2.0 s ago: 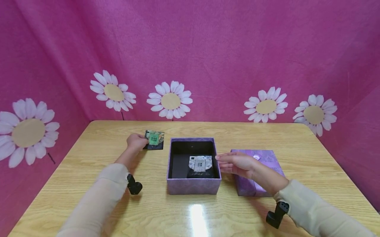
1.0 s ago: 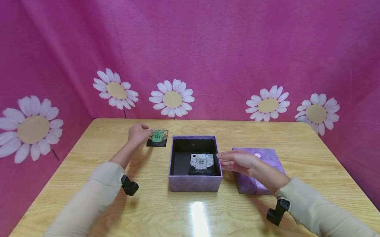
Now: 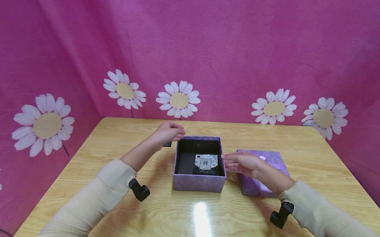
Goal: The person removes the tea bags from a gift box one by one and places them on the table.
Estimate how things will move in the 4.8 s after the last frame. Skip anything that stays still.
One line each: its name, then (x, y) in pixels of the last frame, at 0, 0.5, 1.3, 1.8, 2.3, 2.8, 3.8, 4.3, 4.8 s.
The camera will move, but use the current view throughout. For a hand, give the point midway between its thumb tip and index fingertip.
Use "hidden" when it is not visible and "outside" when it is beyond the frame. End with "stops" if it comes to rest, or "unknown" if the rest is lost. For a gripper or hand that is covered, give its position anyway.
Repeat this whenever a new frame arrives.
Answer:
white tea bag packet: (206, 165) (206, 165) (206, 165) (207, 164) (207, 163) (209, 161) (218, 162) (214, 163) (210, 156)
left hand: (187, 129) (198, 138) (202, 150) (202, 152) (203, 149) (205, 146) (219, 151) (215, 155) (208, 148)

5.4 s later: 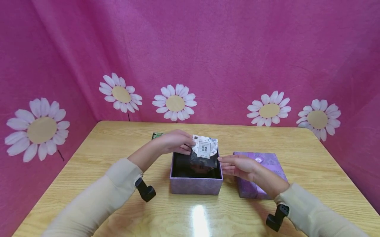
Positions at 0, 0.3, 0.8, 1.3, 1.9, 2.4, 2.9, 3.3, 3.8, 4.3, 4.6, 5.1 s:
white tea bag packet: (204, 151) (197, 147) (181, 139) (164, 131) (146, 134) (141, 138) (141, 136) (139, 139) stops
left hand: (198, 143) (192, 139) (177, 133) (160, 127) (142, 131) (136, 135) (134, 135) (136, 131) (150, 130) (165, 129) (172, 128) (185, 132)

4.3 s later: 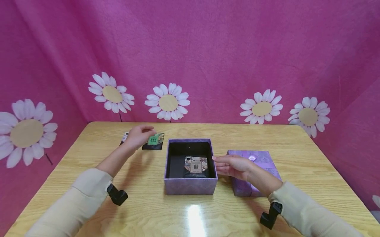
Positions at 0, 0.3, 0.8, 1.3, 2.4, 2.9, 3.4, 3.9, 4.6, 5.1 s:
peach beige tea bag packet: (196, 167) (196, 167) (196, 167) (196, 167) (198, 167) (199, 165) (203, 162) (204, 166) (202, 161) (196, 158)
left hand: (158, 129) (166, 128) (179, 132) (190, 141) (194, 155) (195, 150) (205, 149) (208, 157) (203, 155) (196, 152)

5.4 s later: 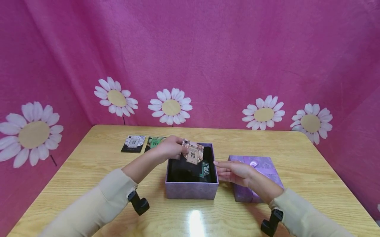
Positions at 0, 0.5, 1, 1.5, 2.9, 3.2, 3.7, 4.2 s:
peach beige tea bag packet: (191, 155) (179, 144) (165, 135) (154, 138) (148, 161) (149, 167) stops
left hand: (192, 148) (178, 138) (165, 132) (154, 137) (148, 162) (149, 161) (156, 141) (173, 137)

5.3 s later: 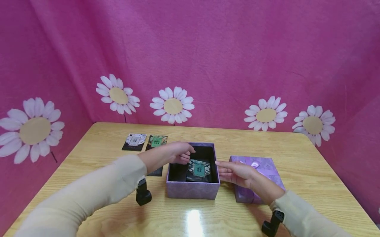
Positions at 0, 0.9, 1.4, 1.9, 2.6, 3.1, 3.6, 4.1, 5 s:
dark teal tea bag packet: (199, 170) (202, 168) (206, 168) (205, 170) (200, 164) (194, 161) (191, 158) (181, 155) (139, 150)
left hand: (196, 151) (202, 155) (209, 158) (209, 166) (201, 160) (196, 158) (193, 156) (183, 149) (143, 147)

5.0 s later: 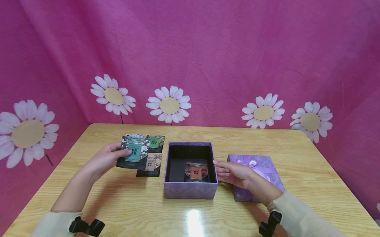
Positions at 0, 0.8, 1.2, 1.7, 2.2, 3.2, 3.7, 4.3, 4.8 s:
dark teal tea bag packet: (134, 151) (125, 162) (124, 163) (125, 162) (124, 163) (118, 166) stops
left hand: (139, 147) (126, 160) (124, 161) (125, 163) (123, 163) (143, 151) (170, 142) (192, 151) (195, 151)

